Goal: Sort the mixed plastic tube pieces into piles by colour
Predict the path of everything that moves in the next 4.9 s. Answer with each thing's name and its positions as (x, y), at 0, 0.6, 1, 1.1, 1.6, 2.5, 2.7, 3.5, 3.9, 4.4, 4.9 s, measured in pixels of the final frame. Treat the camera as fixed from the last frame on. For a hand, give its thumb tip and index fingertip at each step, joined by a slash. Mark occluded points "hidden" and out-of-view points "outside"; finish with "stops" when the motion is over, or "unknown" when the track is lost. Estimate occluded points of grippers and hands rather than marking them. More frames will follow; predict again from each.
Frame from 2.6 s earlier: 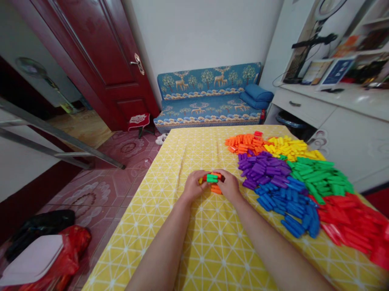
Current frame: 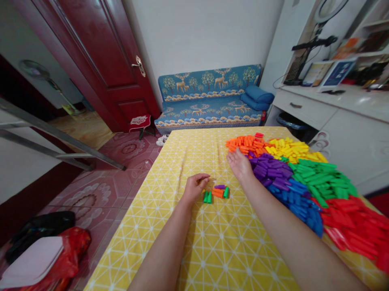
green double tube piece: (208, 197) (208, 197) (208, 181) (209, 177) (209, 177) (209, 177) (209, 177) (209, 180) (207, 184) (203, 179) (203, 179)
orange double tube piece: (218, 193) (215, 192) (216, 186) (216, 184) (218, 177) (218, 177) (218, 177) (218, 181) (215, 179) stops
small green tube piece: (226, 192) (226, 192) (226, 192) (226, 192) (226, 192) (226, 192) (226, 192) (223, 186) (221, 182) stops
purple tube piece: (220, 187) (220, 187) (220, 187) (220, 187) (220, 187) (220, 187) (220, 187) (214, 173) (211, 169) stops
left hand: (209, 179)/(210, 177) (202, 172)/(206, 172) (202, 173)/(206, 171) (204, 174)/(206, 171) (193, 170)/(200, 166) (195, 169)/(204, 169) (202, 172)/(204, 169) (211, 185)/(213, 176) (207, 176)/(209, 183) (211, 181)/(210, 175) (211, 180)/(210, 175)
right hand: (234, 149)/(233, 151) (207, 209)/(209, 185) (208, 185)/(207, 177) (208, 181)/(207, 174) (197, 200)/(195, 192) unknown

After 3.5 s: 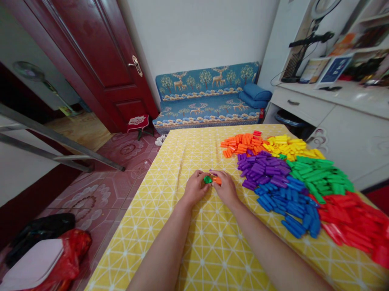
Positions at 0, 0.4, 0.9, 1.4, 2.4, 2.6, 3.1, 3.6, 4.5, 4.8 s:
left hand: (210, 184)/(212, 175) (206, 176)/(207, 182) (210, 180)/(209, 174) (209, 179)/(209, 174) (211, 181)/(210, 177) (210, 181)/(209, 177) (210, 181)/(210, 177) (210, 182)/(210, 179) (209, 180)/(208, 170) (208, 182)/(205, 164)

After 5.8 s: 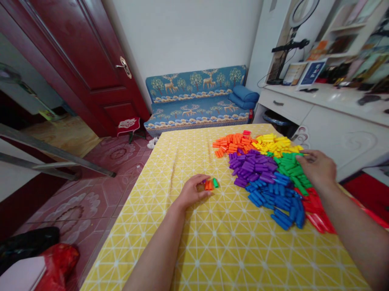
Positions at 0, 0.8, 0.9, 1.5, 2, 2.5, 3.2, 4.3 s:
orange double tube piece: (209, 185) (207, 184) (206, 184) (205, 184) (206, 185) (204, 179) hidden hidden
small green tube piece: (216, 183) (247, 171) (251, 169) (276, 159) hidden hidden hidden hidden
purple tube piece: (204, 183) hidden hidden hidden hidden (196, 179) (201, 176) hidden
left hand: (212, 194)/(212, 177) (207, 184)/(209, 184) (205, 182)/(207, 183) (203, 180)/(205, 180) (204, 181)/(206, 181) (203, 181)/(204, 176) (203, 181)/(200, 168) (205, 181)/(205, 177)
right hand: (297, 153)/(300, 153) (214, 190)/(208, 184) (217, 190)/(211, 184) (271, 160)/(270, 159) (228, 183)/(223, 175) (205, 184)/(205, 181) (198, 181)/(198, 176) (212, 200)/(207, 201)

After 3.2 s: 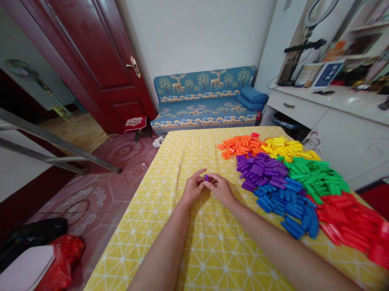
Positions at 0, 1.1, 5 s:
pile of orange tube pieces: (241, 145) (241, 145) (230, 144)
pile of yellow tube pieces: (287, 150) (287, 150) (258, 147)
pile of purple tube pieces: (261, 171) (261, 171) (224, 176)
pile of green tube pieces: (315, 177) (315, 177) (261, 182)
pile of blue tube pieces: (289, 205) (289, 205) (268, 227)
pile of red tube pieces: (351, 223) (351, 223) (318, 240)
left hand: (210, 183)/(207, 170) (211, 184)/(212, 178) (194, 175)/(191, 169)
right hand: (205, 183)/(204, 177) (219, 203)/(213, 203) (258, 153)/(253, 157)

